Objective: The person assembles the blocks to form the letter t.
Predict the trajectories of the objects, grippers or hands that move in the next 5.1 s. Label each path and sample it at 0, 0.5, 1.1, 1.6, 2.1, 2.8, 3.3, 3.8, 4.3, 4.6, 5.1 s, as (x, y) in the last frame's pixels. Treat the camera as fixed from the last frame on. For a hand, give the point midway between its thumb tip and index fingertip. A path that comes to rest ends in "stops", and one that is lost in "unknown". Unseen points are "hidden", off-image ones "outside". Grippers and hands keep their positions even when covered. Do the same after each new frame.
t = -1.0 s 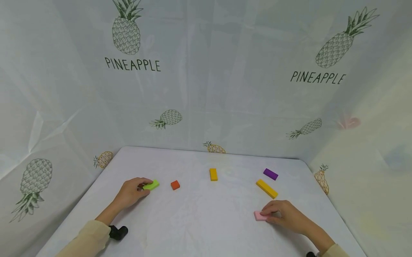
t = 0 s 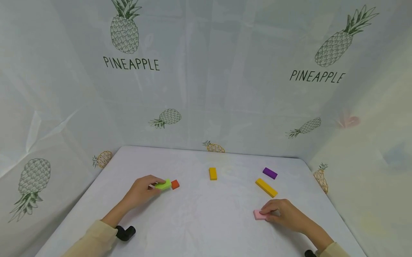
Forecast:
lime green block: (163, 186) (178, 188) (197, 190) (204, 191) (208, 191) stops
pink block: (262, 214) (262, 214) (262, 215) (262, 215) (262, 215) (262, 214) (262, 214) (262, 214) (255, 205) (249, 200) (239, 195)
left hand: (161, 189) (177, 192) (196, 193) (205, 194) (209, 195) stops
right hand: (266, 220) (265, 219) (266, 220) (266, 220) (266, 220) (266, 220) (266, 220) (266, 219) (258, 209) (253, 204) (242, 198)

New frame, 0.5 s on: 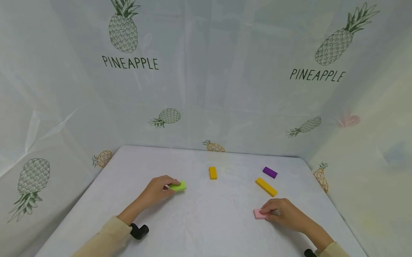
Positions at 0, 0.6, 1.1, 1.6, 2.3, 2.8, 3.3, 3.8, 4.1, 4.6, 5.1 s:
lime green block: (178, 187) (196, 190) (204, 191) (208, 191) stops
pink block: (262, 213) (262, 214) (262, 214) (262, 214) (262, 214) (262, 214) (261, 213) (254, 205) (248, 200) (239, 194) (233, 192)
left hand: (176, 191) (196, 193) (204, 193) (208, 194) stops
right hand: (265, 219) (265, 219) (266, 220) (265, 219) (266, 219) (266, 219) (266, 218) (258, 208) (253, 203) (242, 197) (234, 195)

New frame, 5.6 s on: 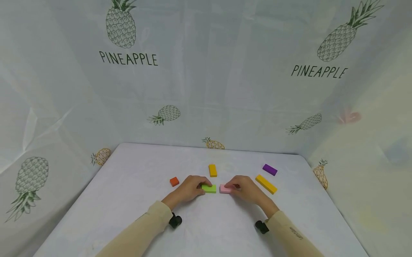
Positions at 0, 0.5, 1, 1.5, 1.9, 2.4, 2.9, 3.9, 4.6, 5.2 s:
left hand: (209, 192) (209, 192) (209, 192) (209, 192) (209, 192) (210, 191) (210, 192) (210, 192) (211, 182) (212, 172)

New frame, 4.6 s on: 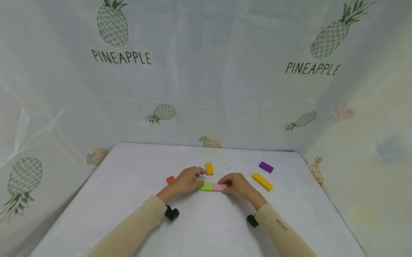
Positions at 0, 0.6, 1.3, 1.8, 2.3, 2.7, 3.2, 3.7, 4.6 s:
short yellow block: (209, 168) (209, 168) (210, 169) (209, 169) (210, 171) (211, 173) (212, 174) (212, 176) (212, 178)
left hand: (206, 180) (208, 170) (210, 172) (211, 172) (212, 175) (213, 176) (213, 176) (214, 178) (214, 180)

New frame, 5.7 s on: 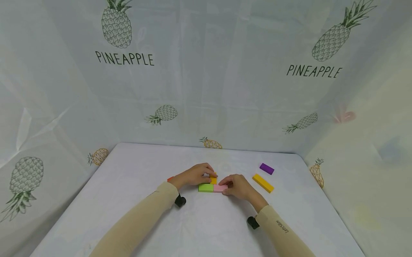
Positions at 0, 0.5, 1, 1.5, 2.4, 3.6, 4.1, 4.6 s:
right hand: (222, 191) (222, 191) (222, 191) (222, 191) (221, 191) (262, 183) (267, 184) (267, 185)

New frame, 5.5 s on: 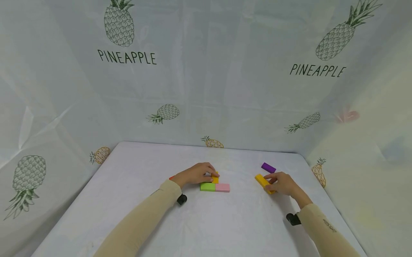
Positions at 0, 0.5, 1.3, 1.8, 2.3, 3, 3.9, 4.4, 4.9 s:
long yellow block: (265, 184) (264, 186) (252, 192) (243, 198) (234, 204) (222, 206) stops
right hand: (268, 185) (268, 187) (255, 194) (246, 201) (235, 207) (222, 208) stops

